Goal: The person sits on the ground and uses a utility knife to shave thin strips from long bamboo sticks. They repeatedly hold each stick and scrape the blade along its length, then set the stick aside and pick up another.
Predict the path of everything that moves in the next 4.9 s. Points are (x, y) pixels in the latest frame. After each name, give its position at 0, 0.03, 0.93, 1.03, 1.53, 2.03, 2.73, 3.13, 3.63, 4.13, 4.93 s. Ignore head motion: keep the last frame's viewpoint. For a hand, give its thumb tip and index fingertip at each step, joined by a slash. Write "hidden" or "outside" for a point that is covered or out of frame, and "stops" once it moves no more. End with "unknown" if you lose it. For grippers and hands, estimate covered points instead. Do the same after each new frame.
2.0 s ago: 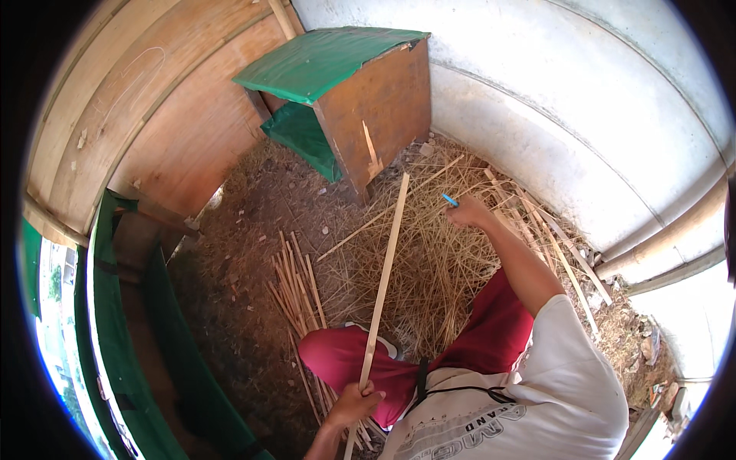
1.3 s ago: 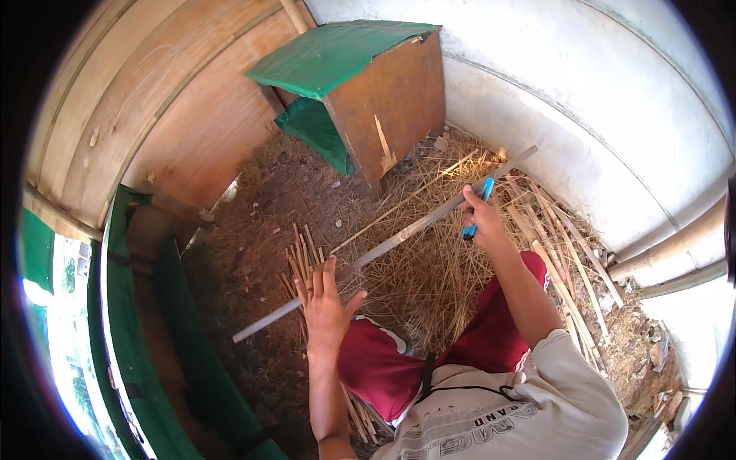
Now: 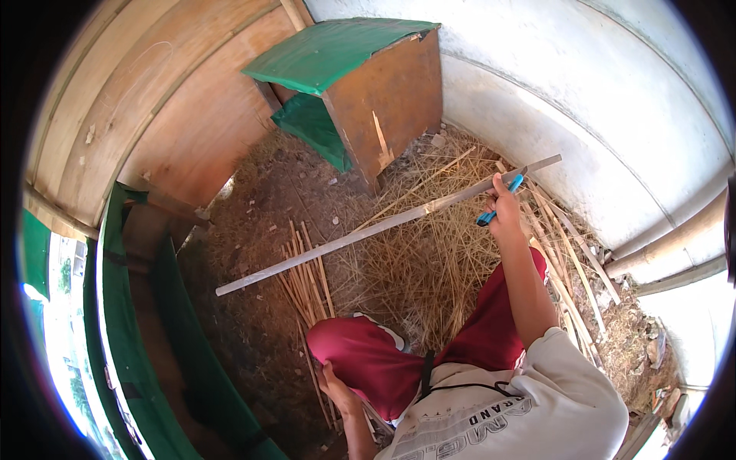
long bamboo strip: (389, 223) (388, 224) (422, 235) (411, 238) (406, 246) (409, 273) (408, 282) (409, 285) (408, 268) (408, 243) (412, 278)
blue utility knife: (501, 199) (501, 199) (492, 178) (473, 204) (424, 262) (433, 257) (437, 229) (440, 230) (436, 223) (433, 219) (440, 214)
left hand: (324, 363)/(322, 355) (321, 360)/(315, 353) (384, 313)/(383, 324) (379, 309)/(386, 323) (392, 297)/(403, 316) (399, 304)/(409, 321) (396, 309)/(404, 326) (398, 306)/(404, 324) (395, 301)/(399, 322) (392, 298)/(401, 317) (404, 302)/(407, 319)
right hand: (496, 173)/(492, 186) (496, 173)/(491, 186) (473, 175)/(477, 192) (457, 205)/(468, 217) (425, 259)/(436, 265) (441, 258)/(446, 260) (443, 229)/(447, 233) (445, 229)/(450, 232) (441, 226)/(443, 227) (437, 225)/(442, 224) (446, 217)/(450, 217)

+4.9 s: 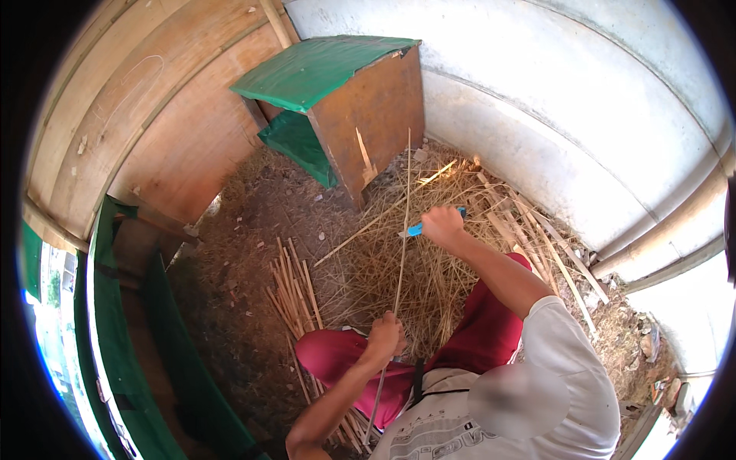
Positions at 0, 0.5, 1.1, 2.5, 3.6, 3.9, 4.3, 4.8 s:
long bamboo strip: (399, 287) (399, 288) (399, 292) (391, 283) (387, 278) (383, 272) (378, 257) (386, 241)
blue utility knife: (424, 225) (427, 224) (426, 224) (424, 216) (426, 225) (420, 229) (404, 229) (410, 229)
left hand: (392, 311)/(396, 327) (391, 312)/(396, 327) (398, 315)/(399, 325) (384, 309)/(382, 326) (368, 309)/(376, 332) (362, 313)/(368, 334) (365, 315)/(365, 330) (377, 321)/(376, 330)
right hand: (431, 227)/(435, 228) (433, 226)/(438, 226) (429, 224)/(434, 225) (425, 214)/(430, 217) (436, 231)/(440, 229) (413, 244)/(429, 237) (400, 235)/(410, 239) (403, 235)/(406, 238)

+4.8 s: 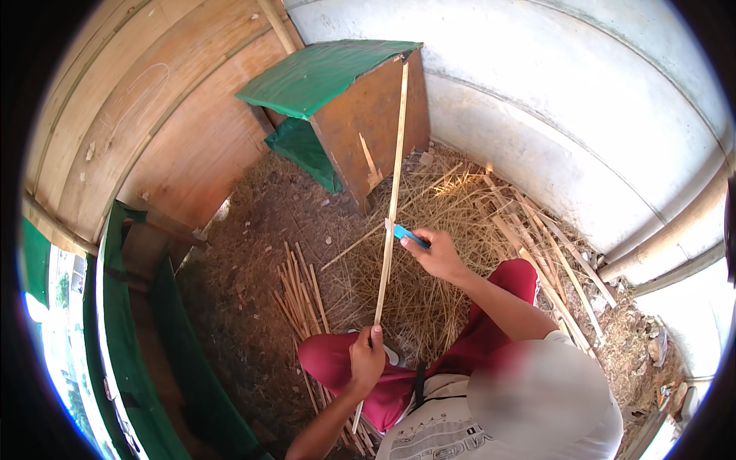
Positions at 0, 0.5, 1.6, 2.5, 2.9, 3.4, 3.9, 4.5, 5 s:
long bamboo strip: (388, 247) (386, 280) (308, 242) (291, 185) (335, 190) (346, 177) (342, 184) (378, 159) (382, 168)
blue utility knife: (409, 236) (436, 241) (457, 367) (465, 369) stops
machete: hidden hidden hidden hidden hidden hidden (566, 326) (422, 197) (420, 219)
left hand: (378, 326)/(377, 335) (347, 324)/(337, 332) (254, 261)/(248, 256) (260, 174)/(253, 177) (322, 181)/(314, 189) (341, 177)/(337, 184) (337, 187)/(330, 193) (377, 162)/(370, 166) (381, 163)/(372, 168)
right hand: (404, 241)/(407, 244) (427, 249)/(442, 246) (473, 373)/(469, 367) (518, 366)/(523, 371) (518, 362)/(520, 367) (527, 365)/(527, 369) (569, 320)/(566, 330) (428, 208)/(432, 201) (413, 215)/(415, 208)

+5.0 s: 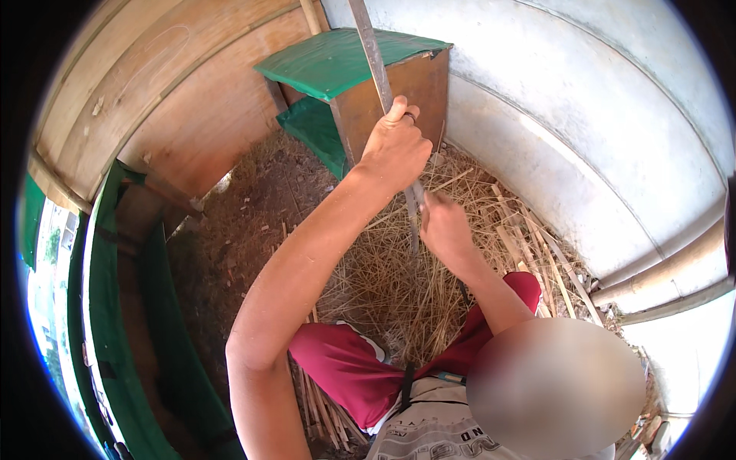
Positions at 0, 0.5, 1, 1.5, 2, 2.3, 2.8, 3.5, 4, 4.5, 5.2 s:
long bamboo strip: (403, 161) (407, 159) (390, 156) (381, 157) (392, 166) (392, 163) (381, 162) (371, 164) (373, 160) (371, 161) (343, 166)
machete: (430, 219) (438, 231) (423, 224) (422, 228) (414, 216) (422, 231) (416, 237) (405, 224) (416, 244) (423, 260) (422, 268)
left hand: (402, 156)/(392, 160) (408, 159)/(398, 165) (392, 147)/(386, 148) (380, 158)/(375, 159) (390, 160)/(384, 158) (392, 163)/(385, 163) (378, 157)/(372, 158) (367, 159)/(363, 162) (370, 157)/(365, 159) (367, 156)/(362, 157) (344, 165)/(338, 171)
right hand: (424, 213)/(427, 206) (437, 226)/(436, 225) (428, 236)/(432, 236) (420, 229)/(428, 220) (413, 224)/(417, 210) (418, 226)/(421, 213) (416, 236)/(419, 227) (408, 234)/(411, 216) (416, 250)/(417, 238) (422, 262)/(426, 263) (421, 278)/(424, 268)

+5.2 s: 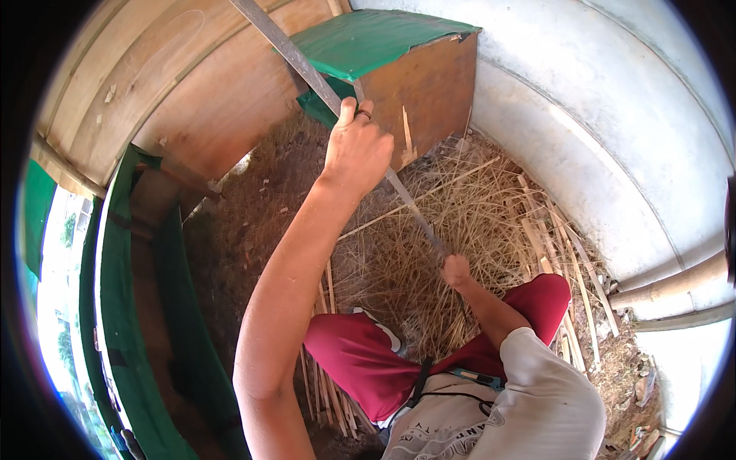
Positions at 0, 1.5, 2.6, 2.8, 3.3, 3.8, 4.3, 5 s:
long bamboo strip: (370, 149) (367, 152) (316, 228) (340, 232) (379, 234) (378, 241) (393, 224) (385, 227)
blue utility knife: (477, 377) (477, 377) (477, 377) (477, 377) (477, 377) (477, 377) (465, 373) (460, 368)
machete: (445, 258) (452, 266) (505, 221) (583, 241) hidden hidden hidden hidden
left hand: (372, 149)/(366, 155) (367, 152)/(363, 155) (234, 274)/(235, 276) (258, 279)/(256, 282) (291, 277)/(288, 277) (289, 286)/(286, 285) stops
right hand: (443, 267)/(447, 257) (450, 266)/(455, 266) (510, 230)/(510, 227) (586, 245)/(587, 235) (521, 375)/(525, 375) (531, 368)/(531, 372) (469, 366)/(477, 360) (472, 376)/(473, 367)

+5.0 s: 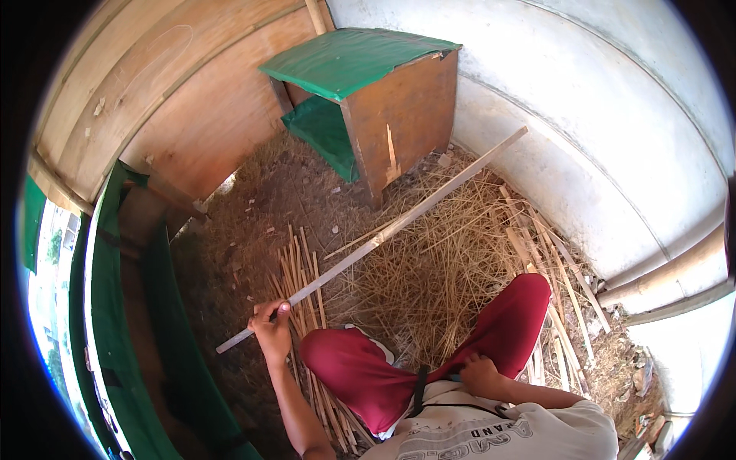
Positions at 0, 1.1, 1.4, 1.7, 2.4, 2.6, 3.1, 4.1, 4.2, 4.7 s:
long bamboo strip: (374, 243) (407, 259) (395, 265) (403, 247) (400, 267) (397, 280) (393, 301) (404, 314) (401, 309) (408, 320)
blue utility knife: (455, 376) (466, 241) (458, 244) (468, 233) (424, 271) (421, 273) (420, 280) (456, 220) (453, 213) (478, 192)
left hand: (287, 305)/(282, 303) (337, 315)/(311, 296) (366, 290)/(364, 271) (376, 298)/(380, 298) (382, 300)/(392, 312) (385, 307)/(391, 320) (386, 317)/(391, 330) (381, 362)/(386, 375) (376, 360)/(382, 373) (370, 386)/(376, 399)
right hand: (468, 382)/(468, 374) (442, 233)/(433, 232) (434, 231)/(426, 230) (470, 229)/(451, 229) (421, 276)/(426, 266) (418, 281)/(426, 271) (415, 286)/(423, 276) (450, 221)/(454, 220) (447, 217)/(454, 217) (476, 189)/(483, 197)

